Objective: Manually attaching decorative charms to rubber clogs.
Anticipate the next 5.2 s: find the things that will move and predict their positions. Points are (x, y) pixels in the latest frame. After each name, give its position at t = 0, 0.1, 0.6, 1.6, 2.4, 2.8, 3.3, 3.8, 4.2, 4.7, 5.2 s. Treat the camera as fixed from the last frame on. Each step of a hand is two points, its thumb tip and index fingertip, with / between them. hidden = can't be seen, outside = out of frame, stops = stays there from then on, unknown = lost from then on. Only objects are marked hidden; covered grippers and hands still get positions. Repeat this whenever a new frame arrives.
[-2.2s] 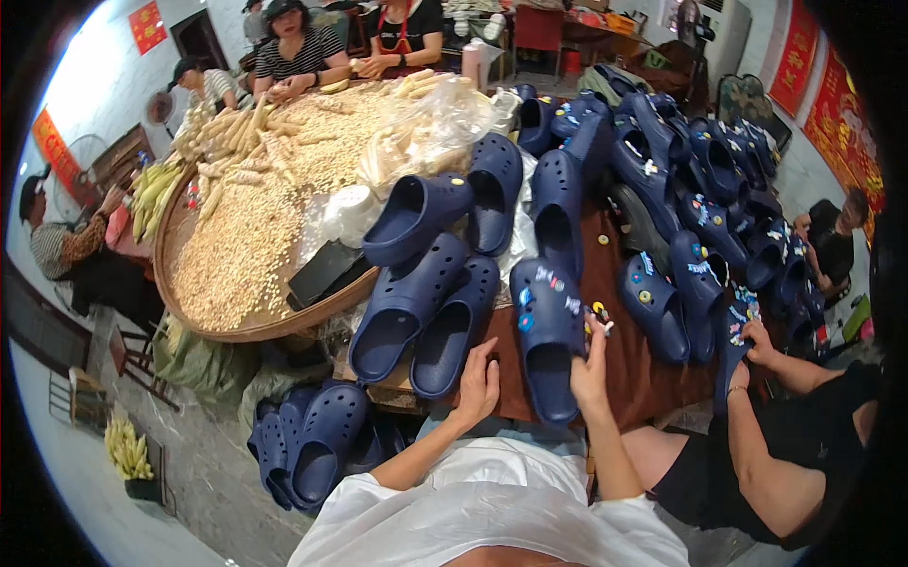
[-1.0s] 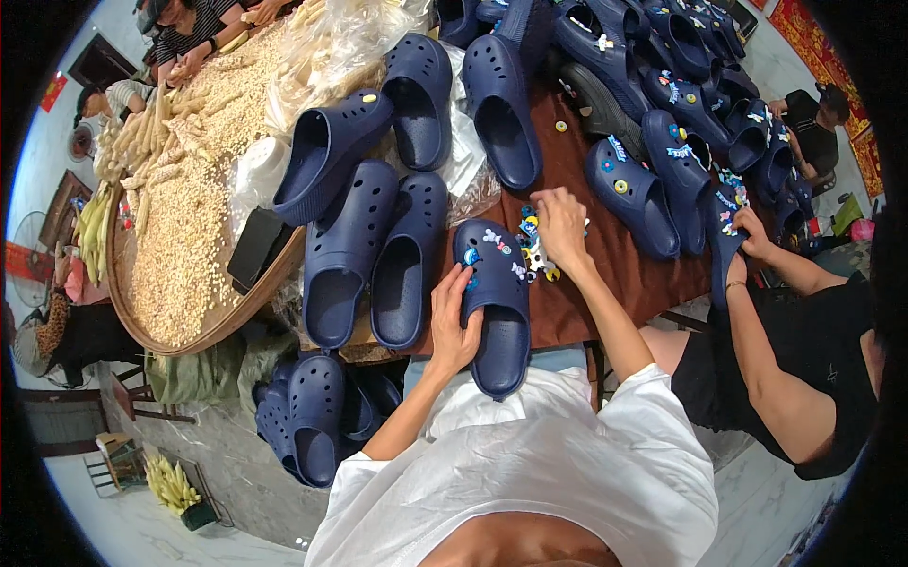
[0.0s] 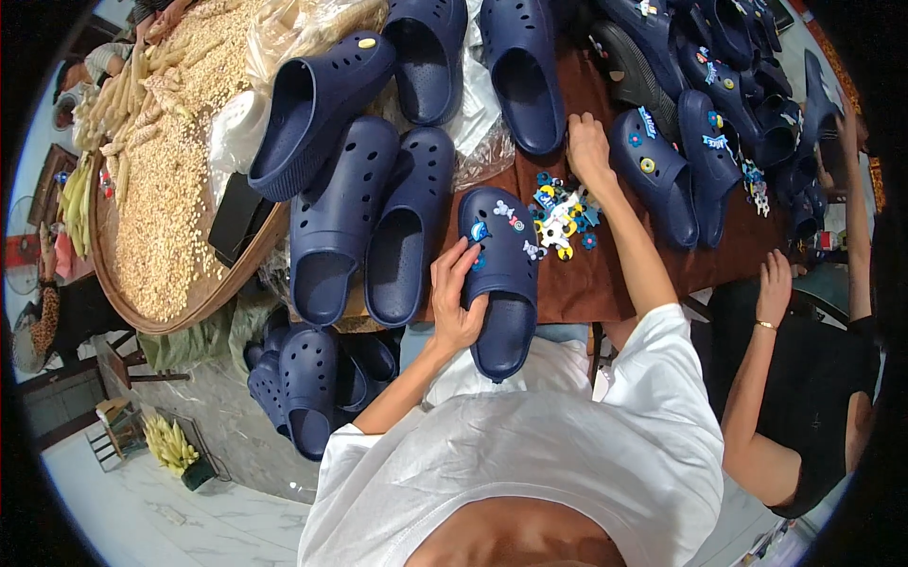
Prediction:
lavender bear charm: (532, 251) (532, 251) (532, 251) (532, 251) (532, 251) (532, 251) (541, 249) (535, 248) (539, 254) (538, 234) (537, 214)
left hand: (477, 291)/(475, 248) (479, 291)/(476, 247) (478, 278)/(464, 233) (482, 225)/(470, 203) (486, 239)/(463, 206) (486, 241)/(463, 208) (475, 238)/(466, 208) (473, 239)/(467, 209) (475, 239)/(470, 210) (476, 239)/(472, 212) (487, 272)/(462, 236)
right hand: (573, 132)/(573, 125) (568, 150)/(571, 143) (523, 202)/(529, 182) (516, 191)/(514, 183) (511, 220)/(523, 198) (543, 207)/(539, 200) (520, 241)/(537, 226) (533, 245)/(535, 233) (520, 249)/(533, 245) (532, 241)/(545, 251) (541, 214)/(547, 207)

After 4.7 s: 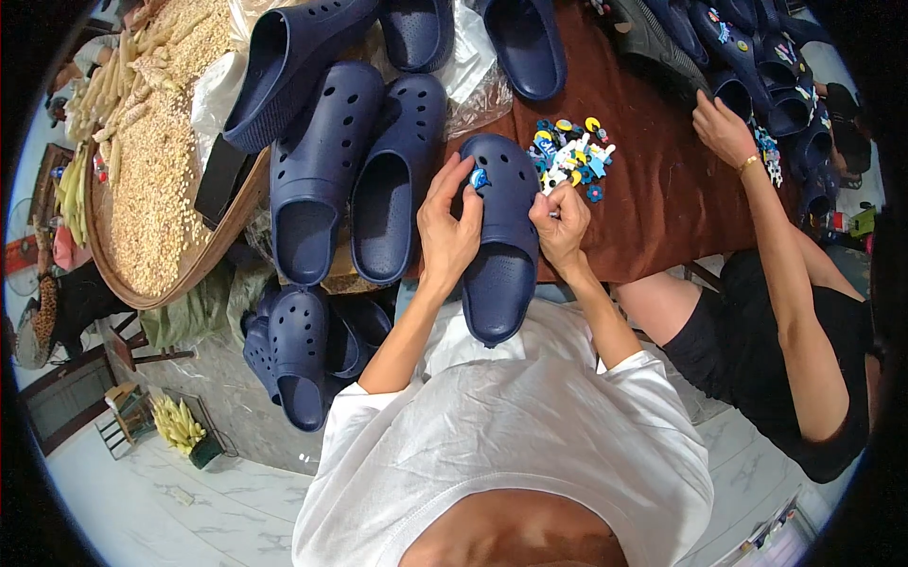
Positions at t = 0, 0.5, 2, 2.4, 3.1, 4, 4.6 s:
navy rubber clog: (499, 235) (496, 235) (494, 241) (492, 242) (483, 232) (466, 232) (469, 224)
lavender bear charm: (538, 183) (537, 161) hidden hidden hidden hidden hidden
blue flower charm: hidden (474, 212) (474, 212) (474, 210) (481, 231) (516, 228) (552, 202)
blue shark charm: (478, 179) (478, 179) (478, 179) (478, 179) (487, 196) (516, 196) (494, 189)
left hand: (470, 189)/(466, 161) (482, 224)/(456, 188) (508, 247)/(461, 188) (495, 294)/(497, 273) (457, 250)/(486, 235) (461, 235)/(486, 216) (442, 229)/(467, 214)
right hand: (533, 193)/(547, 205) (542, 163)/(548, 156) (469, 174)/(485, 164) (476, 221)/(473, 197) (474, 242)/(487, 225) (491, 227)/(508, 216) (554, 184)/(544, 191)

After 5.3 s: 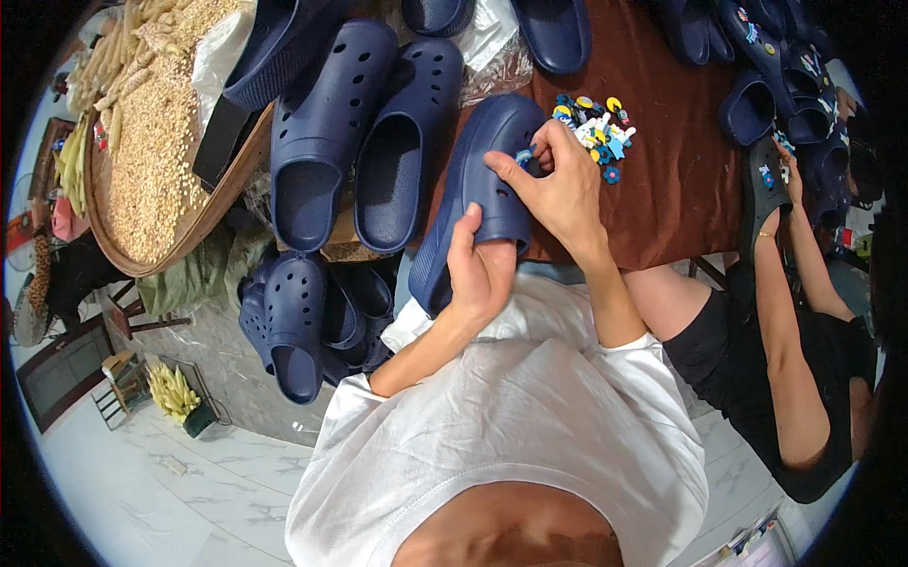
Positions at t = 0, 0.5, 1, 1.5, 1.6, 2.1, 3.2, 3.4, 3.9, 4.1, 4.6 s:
navy rubber clog: (477, 196) (477, 197) (468, 190) (487, 147) (497, 142) outside outside stops
navy rubber clog: (287, 33) (287, 33) (287, 33) (287, 33) (287, 33) (287, 33) (285, 29) (402, 112) (494, 200) stops
blue shark charm: (525, 157) (543, 162) (575, 125) hidden hidden hidden hidden hidden hidden hidden hidden
left hand: (470, 202)/(492, 177) (478, 192)/(502, 170) (474, 193)/(482, 169) (472, 176)/(481, 148) (472, 165)/(490, 139) (428, 165)/(431, 132) (293, 109)/(265, 94) (401, 236)/(372, 220) (495, 281)/(489, 264) (509, 275)/(500, 244) (511, 213)/(513, 193)
right hand: (486, 164)/(538, 157) (536, 165)/(542, 171) (581, 132)/(581, 118) (512, 237)/(541, 191) (500, 251)/(527, 202) (574, 45)/(588, 17) (551, 196)/(545, 185) (556, 201)/(548, 190) (579, 217)/(575, 207) (577, 192)/(589, 179) (589, 177)/(598, 173)

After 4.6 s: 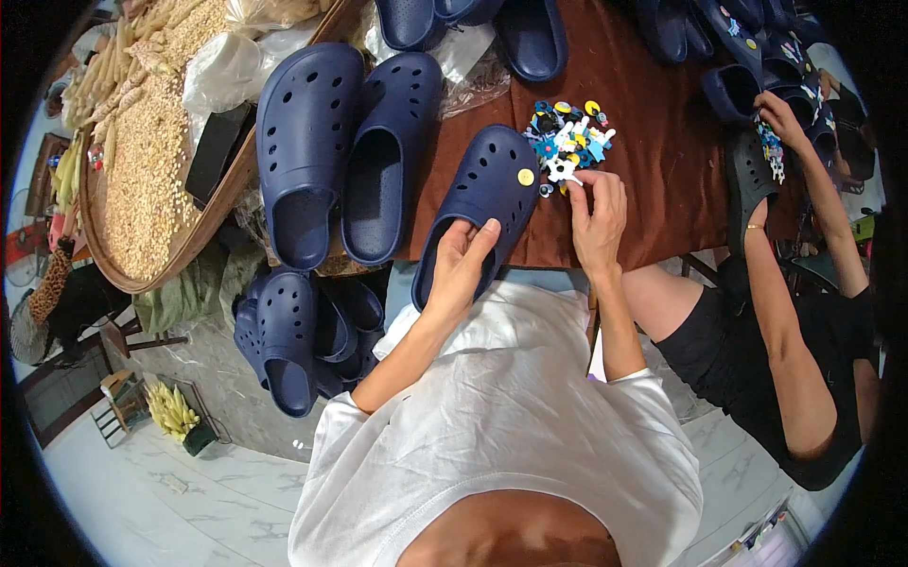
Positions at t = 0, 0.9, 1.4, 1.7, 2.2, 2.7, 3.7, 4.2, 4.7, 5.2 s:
navy rubber clog: (478, 211) (470, 212) (469, 216) (466, 220) (467, 218) (467, 218) (465, 257) (457, 257) (461, 259) (465, 249)
white and blue figure charm: (563, 172) (501, 221) (499, 224) (503, 222) (501, 226) (505, 236) (508, 277) (505, 278) (506, 282) (508, 274)
yellow ring charm: hidden (567, 187) (567, 187) (567, 187) (564, 182) (505, 179) (514, 220) (519, 232) (514, 231) (514, 224)
left hand: (493, 222)/(496, 202) (507, 231)/(492, 207) (498, 231)/(478, 209) (501, 231)/(483, 209) (474, 204)/(483, 187) (484, 232)/(491, 213) (492, 279)/(499, 252) (505, 291)/(503, 252) (492, 296)/(497, 261) (489, 291)/(490, 258)
right hand: (571, 183)/(581, 178) (516, 219)/(524, 215) (515, 237)/(523, 217) (556, 213)/(561, 201) (568, 193)/(573, 184) (514, 178)/(512, 170) (517, 216)/(529, 187) (521, 226)/(526, 178) (515, 227)/(519, 189) (503, 240)/(528, 212)

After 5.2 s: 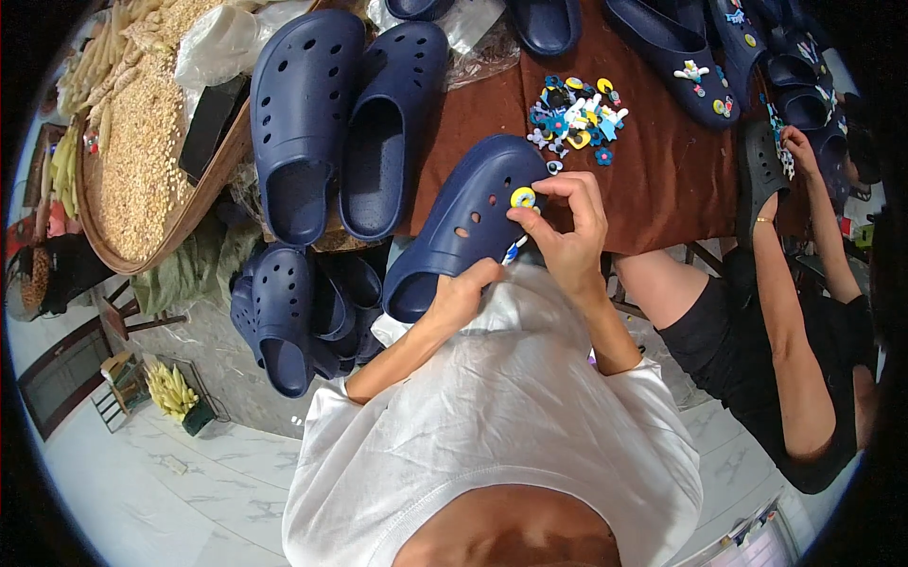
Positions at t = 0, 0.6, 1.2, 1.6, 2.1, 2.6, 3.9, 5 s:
navy rubber clog: (468, 224) (456, 229) (452, 231) (455, 237) (466, 238) (458, 236) (456, 232) (469, 237)
white and blue figure charm: (514, 251) (505, 252) (500, 262) (496, 276) (500, 279) (496, 269) (507, 254) (499, 272)
yellow ring charm: (522, 198) (524, 199) (531, 210) (529, 218) (527, 211) (516, 204) hidden (534, 217)
pale blue heart charm: (555, 166) (555, 166) (555, 166) (555, 166) (555, 166) (555, 166) (519, 194) (512, 202)
left hand: (492, 268)/(494, 233) (492, 277)/(495, 233) (489, 299)/(493, 250) (483, 299)/(487, 250) (468, 293)/(482, 242) (474, 269)/(479, 239) (495, 263)/(497, 235) (483, 255)/(485, 223)
right hand: (509, 215)/(537, 187) (519, 213)/(527, 186) (533, 211)/(544, 171) (523, 222)/(527, 162) (530, 218)/(535, 163) (519, 204)/(522, 170) (522, 198)/(529, 173) (513, 212)/(529, 166)

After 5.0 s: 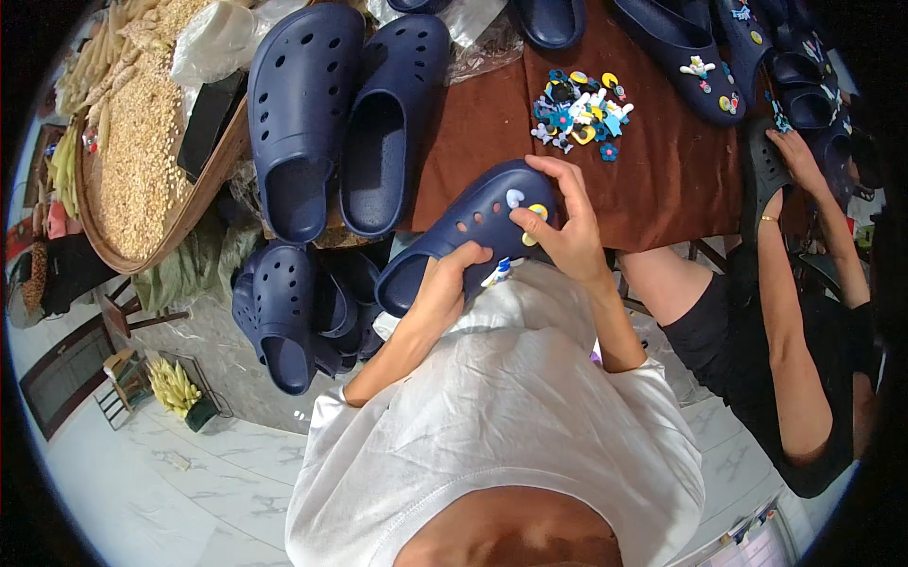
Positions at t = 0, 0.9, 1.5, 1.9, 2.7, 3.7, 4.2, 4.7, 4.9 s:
navy rubber clog: (471, 234) (475, 228) (467, 227) (461, 232) (453, 230) (471, 236) (473, 225) stops
light blue bear charm: hidden (561, 141) (523, 190) (516, 192) (522, 214) (516, 206) (519, 200) (512, 193) (508, 191)
white and blue figure charm: (502, 269) (509, 257) (512, 255) (517, 251) hidden (508, 269) (510, 257) (506, 253) (504, 251)
pale blue heart charm: (515, 198) (516, 182) hidden hidden (537, 202) (536, 200) (535, 196) (529, 186) (525, 184)
left hand: (486, 252)/(487, 219) (477, 214)/(489, 208) (490, 222)/(496, 208) (493, 228)/(496, 210) (497, 244)/(498, 229) (495, 242)/(499, 217) (488, 237)/(496, 208) (479, 229)/(492, 204) (476, 227)/(487, 207)
right hand: (516, 208)/(532, 161) (566, 152)/(572, 139) (540, 194)/(535, 185) (526, 198)/(526, 183) (527, 212)/(536, 166) (517, 221)/(520, 169) (521, 210)/(515, 184) (528, 193)/(513, 173) (571, 142)/(563, 129)

